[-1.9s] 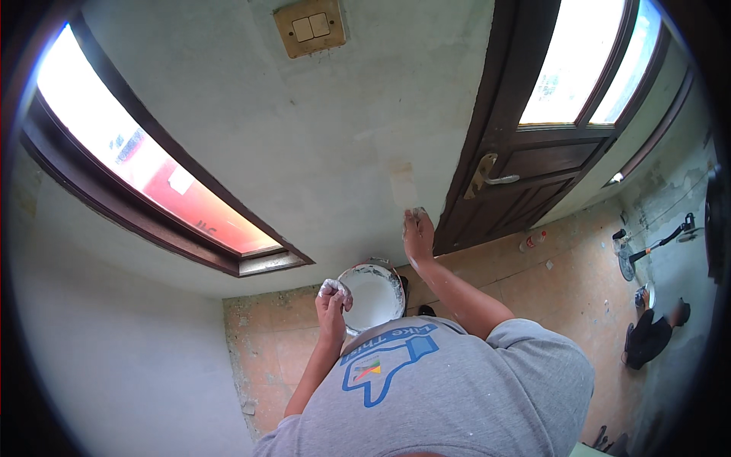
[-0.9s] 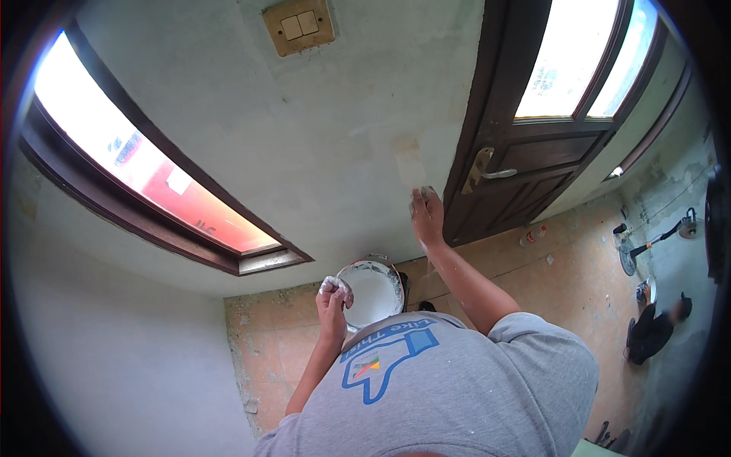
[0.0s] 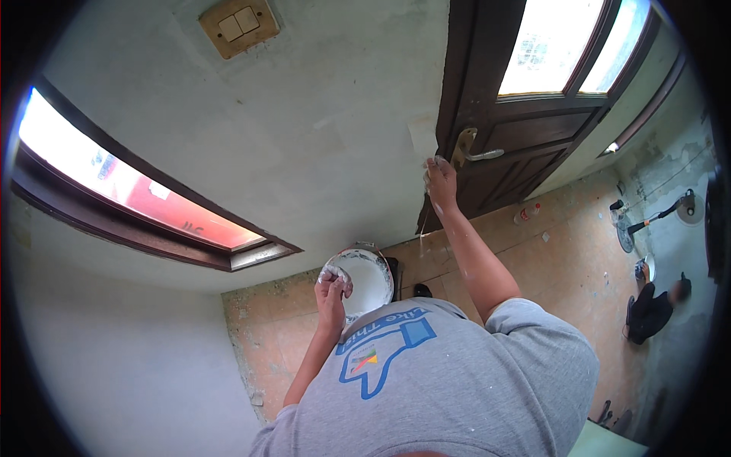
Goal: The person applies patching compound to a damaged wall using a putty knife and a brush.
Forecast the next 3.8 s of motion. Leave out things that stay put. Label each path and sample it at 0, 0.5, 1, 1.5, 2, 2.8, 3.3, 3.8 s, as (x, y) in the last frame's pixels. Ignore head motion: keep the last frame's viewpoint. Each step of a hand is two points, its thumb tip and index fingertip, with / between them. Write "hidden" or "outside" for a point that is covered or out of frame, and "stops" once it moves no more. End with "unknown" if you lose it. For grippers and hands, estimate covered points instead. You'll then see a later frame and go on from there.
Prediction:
paint-covered flat brush: (427, 150) (386, 210) (357, 182) (357, 177) (353, 174) (363, 194) (363, 166) (371, 199)
left hand: (340, 277)/(341, 281) (330, 279)/(331, 283) (314, 282)/(315, 287) (296, 288)/(298, 291) (298, 288)/(298, 293) (307, 289)/(308, 294) (311, 288)/(312, 293) unknown
right hand: (429, 159)/(427, 167) (395, 224)/(395, 230) (356, 196)/(352, 205) (361, 201)/(365, 195) (356, 195)/(360, 192) (367, 210)/(374, 202) (369, 191)/(375, 186) (378, 220)/(387, 205)

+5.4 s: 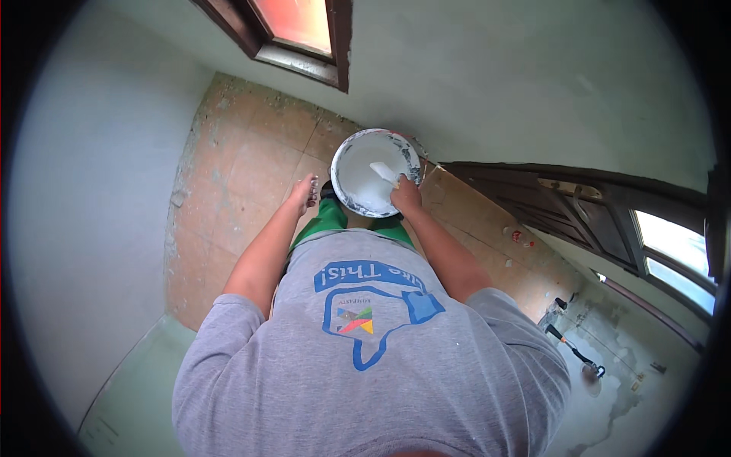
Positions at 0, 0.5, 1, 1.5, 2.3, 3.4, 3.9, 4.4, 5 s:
paint-covered flat brush: (388, 175) (377, 192) (361, 189) (386, 203) (386, 199) (377, 201) (381, 192) (404, 183) (498, 153)
left hand: (316, 175)/(317, 182) (284, 210)/(285, 222) (284, 182)/(279, 190) (296, 195)/(289, 202) (325, 200)/(342, 189) (322, 206)/(342, 188) (327, 211)/(343, 188) (342, 212)/(346, 179) (366, 172)/(371, 157)
right hand: (396, 188)/(400, 181) (380, 194)/(386, 191) (364, 191)/(372, 186) (391, 206)/(398, 206) (397, 209)/(398, 206) (386, 210)/(386, 207) (396, 208)/(394, 211) (414, 203)/(413, 198) (490, 177)/(487, 178)

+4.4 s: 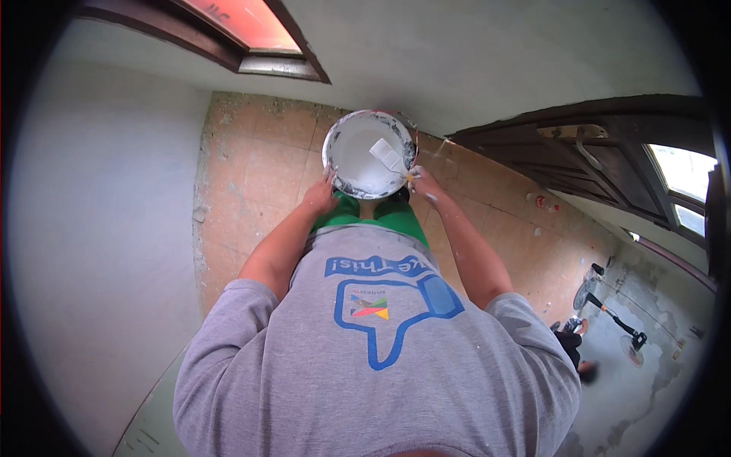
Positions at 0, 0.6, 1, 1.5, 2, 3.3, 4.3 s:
paint-covered flat brush: (392, 159) (465, 103) (531, 83) (521, 74) (517, 98) (490, 92) (492, 53)
left hand: (337, 200)/(335, 167) (349, 156)/(351, 140) (339, 142)/(337, 119) (334, 139)/(336, 117) (337, 143)/(339, 123) (332, 145)/(336, 127) (330, 144)/(334, 124)
right hand: (406, 177)/(405, 172) (464, 130)/(461, 132) (517, 111)/(517, 113) (508, 104)/(510, 103) (504, 120)/(505, 120) (482, 116)/(486, 112) (478, 88)/(481, 85)

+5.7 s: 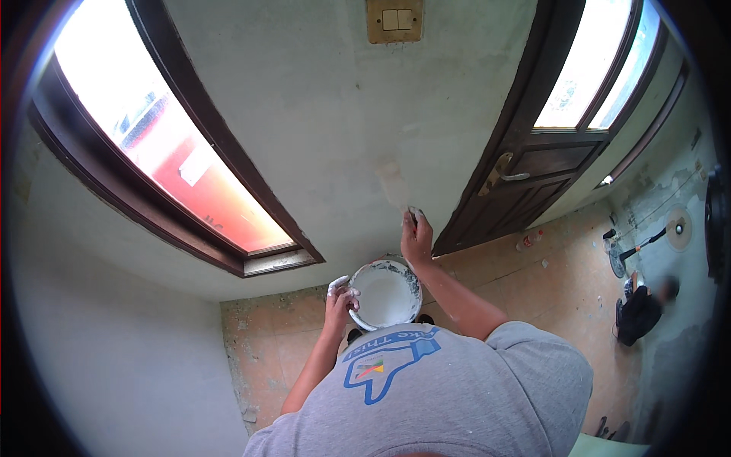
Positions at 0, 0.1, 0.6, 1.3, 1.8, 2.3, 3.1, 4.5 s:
paint-covered flat brush: (396, 191) (394, 178) (403, 203) (399, 194) (389, 226) (397, 181) (412, 199) (443, 199)
left hand: (348, 293)/(347, 278) (346, 293)/(346, 277) (345, 293)/(344, 277) (347, 295)/(346, 281) (347, 293)/(349, 278) (355, 296)/(356, 280) (376, 297)/(368, 279) (385, 295)/(378, 283)
right hand: (407, 214)/(406, 212) (401, 203)/(401, 200) (410, 221)/(409, 223) (407, 213)/(405, 214) (397, 238)/(399, 239) (402, 200)/(404, 195) (415, 210)/(416, 210) (448, 211)/(448, 214)

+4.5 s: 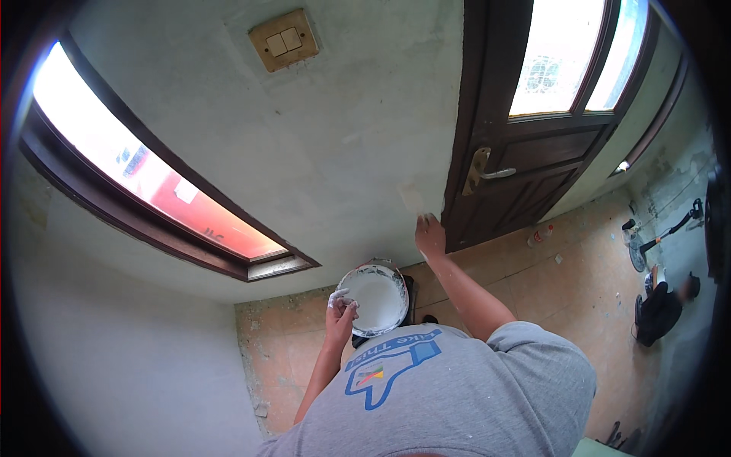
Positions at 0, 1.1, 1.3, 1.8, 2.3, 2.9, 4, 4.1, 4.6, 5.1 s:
paint-covered flat brush: (416, 203) (379, 269) (348, 279) (320, 264) (250, 208) (251, 203) (276, 226) (281, 235) (261, 204) (290, 233)
left hand: (354, 303)/(348, 291) (329, 303)/(336, 301) (350, 287)/(360, 294) (320, 280)/(321, 277) (260, 223)/(258, 228) (261, 218)/(257, 225) (283, 238)/(279, 243) (289, 247)/(284, 251) (272, 221)/(269, 228) (296, 245)/(293, 249)
right hand: (421, 216)/(423, 218) (390, 280)/(391, 285) (363, 298)/(367, 300) (330, 296)/(333, 286) (369, 286)/(374, 276) (367, 285)/(370, 274) (369, 288)/(372, 279) (370, 289)/(373, 280) (376, 289)/(380, 281) (379, 282)/(383, 273)

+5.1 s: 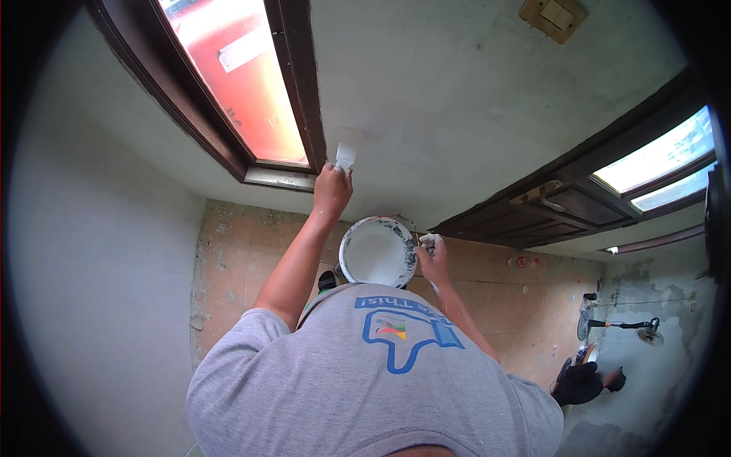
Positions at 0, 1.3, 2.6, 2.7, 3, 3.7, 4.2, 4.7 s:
paint-covered flat brush: (346, 155) (341, 127) (344, 173) (344, 174) (343, 166) (354, 155) (348, 107) (347, 176)
left hand: (348, 171)/(340, 174) (345, 150)/(340, 154) (343, 185)/(339, 191) (341, 188)/(339, 195) (336, 182)/(341, 197) (349, 166)/(353, 181) (344, 131)/(348, 147) (342, 189)/(345, 204)

